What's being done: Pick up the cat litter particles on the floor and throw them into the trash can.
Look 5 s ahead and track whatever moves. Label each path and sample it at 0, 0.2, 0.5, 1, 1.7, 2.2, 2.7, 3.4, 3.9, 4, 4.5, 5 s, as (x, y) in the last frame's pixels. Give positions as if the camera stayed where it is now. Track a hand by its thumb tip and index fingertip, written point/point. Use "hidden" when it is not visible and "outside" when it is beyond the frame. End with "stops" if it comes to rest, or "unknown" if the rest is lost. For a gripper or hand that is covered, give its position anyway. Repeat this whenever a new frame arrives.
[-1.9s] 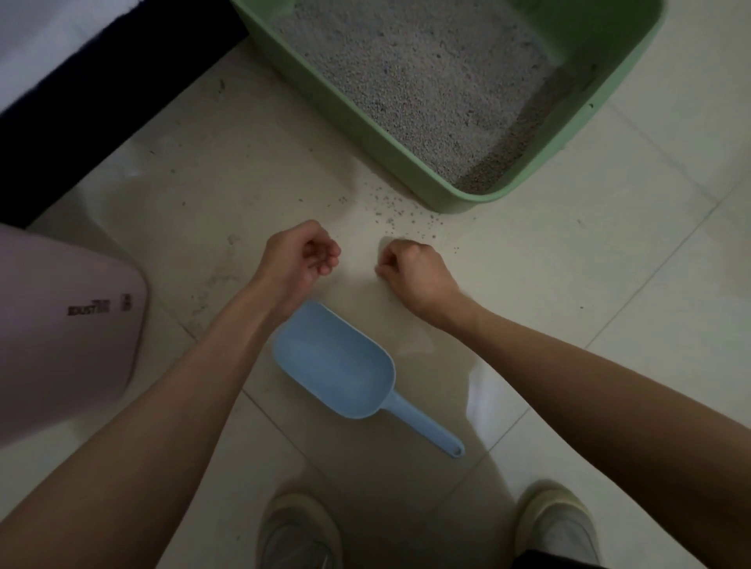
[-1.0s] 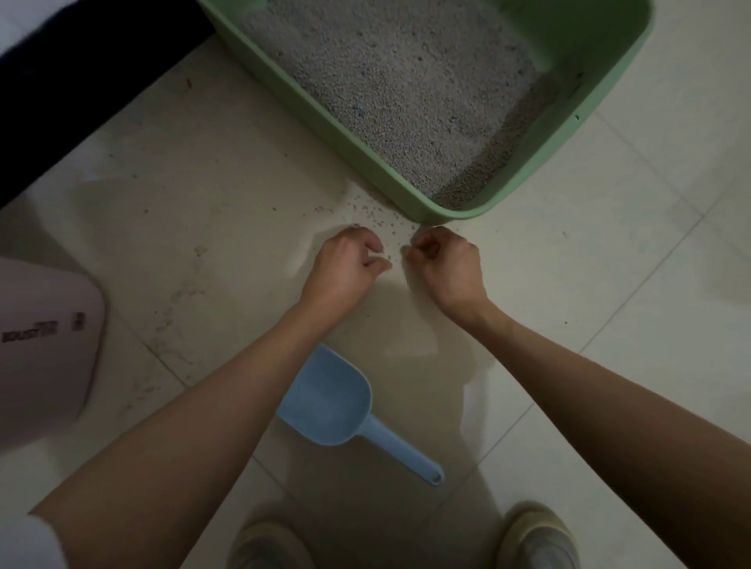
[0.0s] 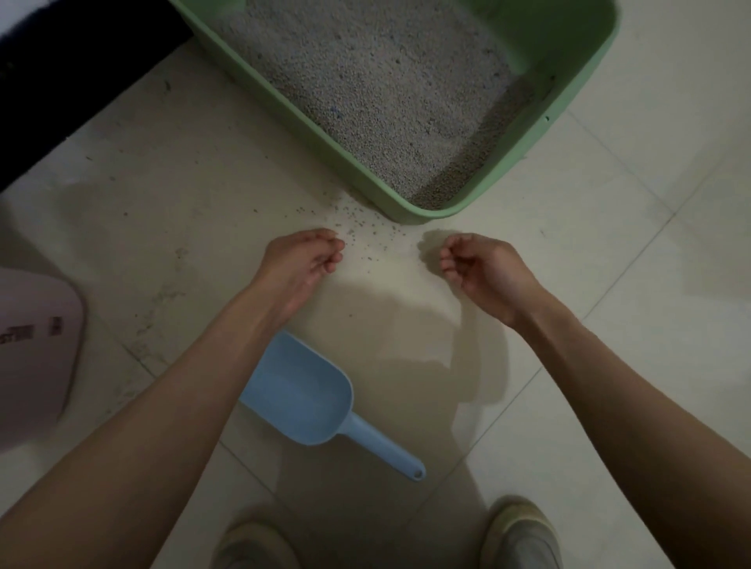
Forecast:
grey cat litter particles: (358, 226) (358, 226) (358, 226) (358, 226) (358, 226) (358, 226) (358, 226) (358, 226) (358, 226) (368, 218) (371, 244) (360, 235)
green litter box: (397, 82) (397, 82) (397, 82) (397, 82) (397, 82) (397, 82) (397, 82) (389, 51) (384, 29) stops
left hand: (335, 248)/(338, 238) (358, 246)/(355, 246) (374, 257)/(370, 257) (351, 256)/(351, 248) (374, 265)/(368, 267) (365, 262)/(369, 261) (330, 207)/(324, 159) (342, 147)/(322, 107) (337, 196)/(334, 161) (349, 226)/(356, 192) (357, 239)/(369, 208) (341, 243)/(339, 206)
right hand: (448, 254)/(446, 245) (421, 259)/(421, 259) (419, 259)/(419, 263) (446, 275)/(445, 273) (431, 261)/(428, 261) (428, 255)/(425, 263) (414, 242)/(420, 236) (427, 225)/(440, 223) (404, 235)/(402, 219) (393, 246)/(385, 230) (393, 247)/(376, 221) (386, 254)/(368, 229)

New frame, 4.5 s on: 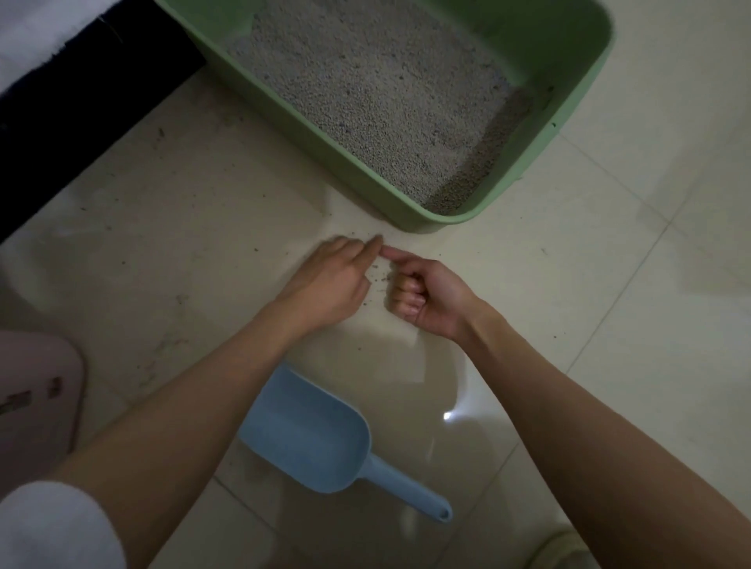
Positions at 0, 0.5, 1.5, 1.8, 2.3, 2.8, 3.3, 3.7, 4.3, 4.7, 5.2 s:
grey cat litter particles: (377, 277) (366, 270) (374, 279) (374, 279) (374, 279) (265, 280) (268, 300) (260, 317) hidden hidden hidden
left hand: (361, 271)/(369, 238) (344, 276)/(339, 238) (382, 275)/(350, 246) (381, 273)/(373, 254) (363, 262)/(371, 263) (269, 267)/(270, 256) (269, 272)/(297, 265) (252, 280)/(285, 281) (71, 254)/(53, 314) unknown
right hand: (397, 276)/(378, 251) (390, 283)/(370, 260) (429, 267)/(415, 268) (425, 273)/(410, 269) (424, 279)/(413, 277) (377, 285)/(374, 267) (377, 284)/(369, 277) (346, 284)/(354, 264) (203, 263)/(173, 285) unknown

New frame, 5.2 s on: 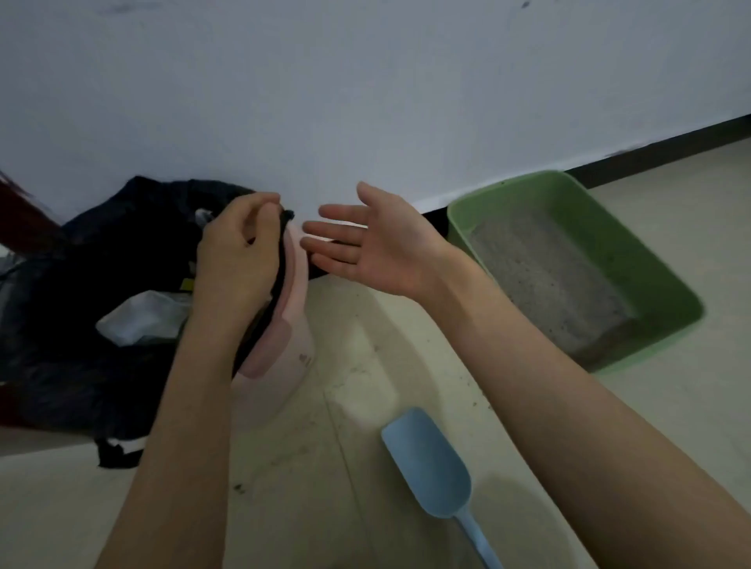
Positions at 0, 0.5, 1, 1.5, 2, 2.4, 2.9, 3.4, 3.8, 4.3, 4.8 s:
left hand: (267, 200)/(288, 196) (463, 367)/(473, 351) (486, 385)/(496, 350) (449, 364)/(458, 331) (452, 377)/(466, 350) (484, 406)/(478, 370) (491, 403)/(498, 392) (433, 357)/(433, 351) (438, 356)/(439, 351) (448, 377)/(454, 374) (496, 417)/(485, 378)
right hand: (355, 189)/(315, 213) (515, 379)/(507, 378) (528, 406)/(524, 397) (503, 407)/(502, 388) (549, 430)/(546, 410) (531, 423)/(519, 409) (529, 423)/(523, 409) (479, 389)/(500, 398) (500, 397)/(503, 409) (537, 396)/(550, 423) (551, 411)/(563, 430)

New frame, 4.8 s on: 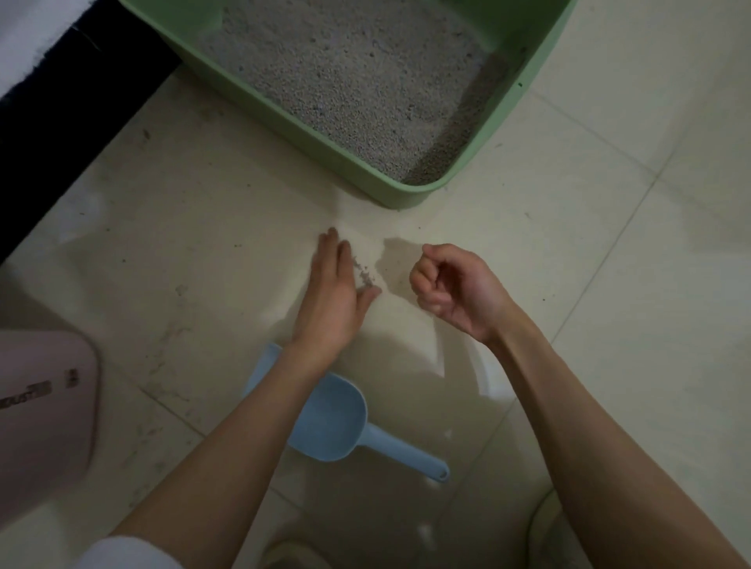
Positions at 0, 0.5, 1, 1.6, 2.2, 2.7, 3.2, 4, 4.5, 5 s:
grey cat litter particles: (365, 277) (365, 277) (397, 292) (436, 310) (358, 283) (353, 263) (354, 266) hidden hidden (436, 301)
left hand: (373, 287)/(343, 246) (380, 277)/(332, 275) (360, 256)/(347, 282) (355, 235)/(345, 278) (350, 229)/(308, 282) (317, 224)/(324, 302) (323, 239)/(309, 303) (366, 276)/(327, 277) (340, 267)/(339, 274) (344, 238)/(340, 259)
right hand: (420, 253)/(438, 275) (449, 264)/(457, 287) (448, 255)/(454, 282) (438, 288)/(417, 296) (361, 260)/(321, 270) (353, 246)/(308, 236) (356, 249)/(311, 235) (437, 283)/(429, 307) (435, 275)/(426, 297) (448, 273)/(419, 270)

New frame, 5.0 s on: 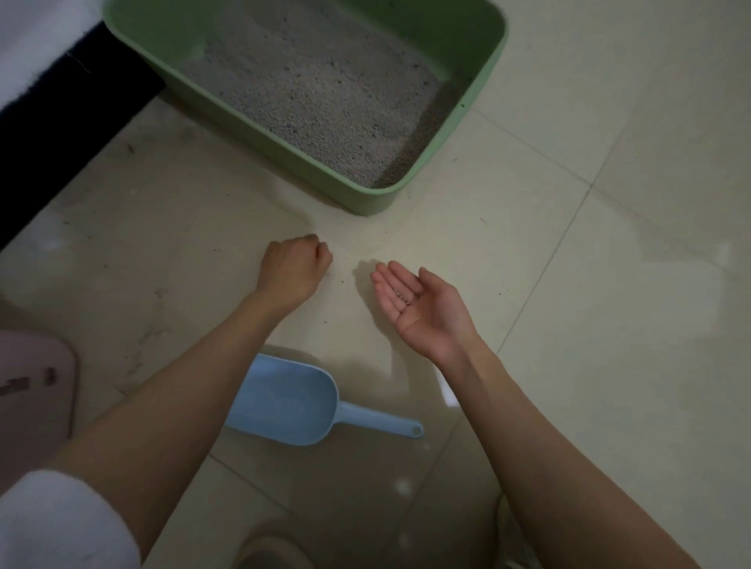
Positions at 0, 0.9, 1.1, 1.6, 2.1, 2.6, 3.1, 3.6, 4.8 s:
grey cat litter particles: (404, 299) (260, 203) (261, 214) (320, 247) (365, 272) (402, 293) (321, 268) (164, 220) hidden
left hand: (316, 241)/(313, 261) (207, 168)/(193, 221) (239, 182)/(219, 240) (272, 242)/(277, 261) (330, 266)/(293, 256) (327, 260)/(310, 259) (306, 255)/(294, 262) outside outside
right hand: (410, 269)/(383, 265) (298, 183)/(239, 164) (295, 188)/(236, 170) (370, 261)/(347, 273) (395, 275)/(384, 296) (394, 261)/(386, 282) (407, 263)/(393, 270) (140, 155)/(75, 187) (173, 165)/(148, 204)

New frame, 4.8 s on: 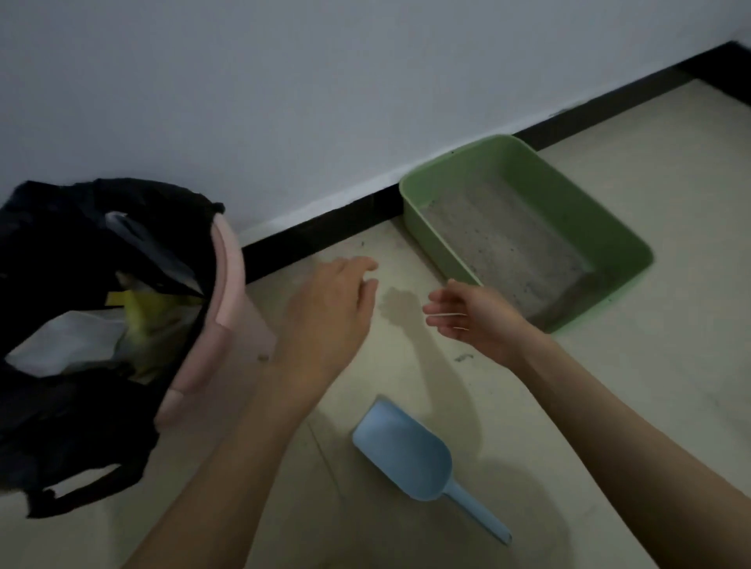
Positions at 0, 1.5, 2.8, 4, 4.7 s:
left hand: (370, 273)/(374, 254) (394, 331)/(401, 333) (472, 356)/(466, 353) (444, 340)/(444, 345) (467, 340)/(456, 329)
right hand: (446, 284)/(428, 299) (481, 359)/(483, 369) (545, 365)/(556, 383) (462, 350)/(463, 350) (499, 359)/(497, 350)

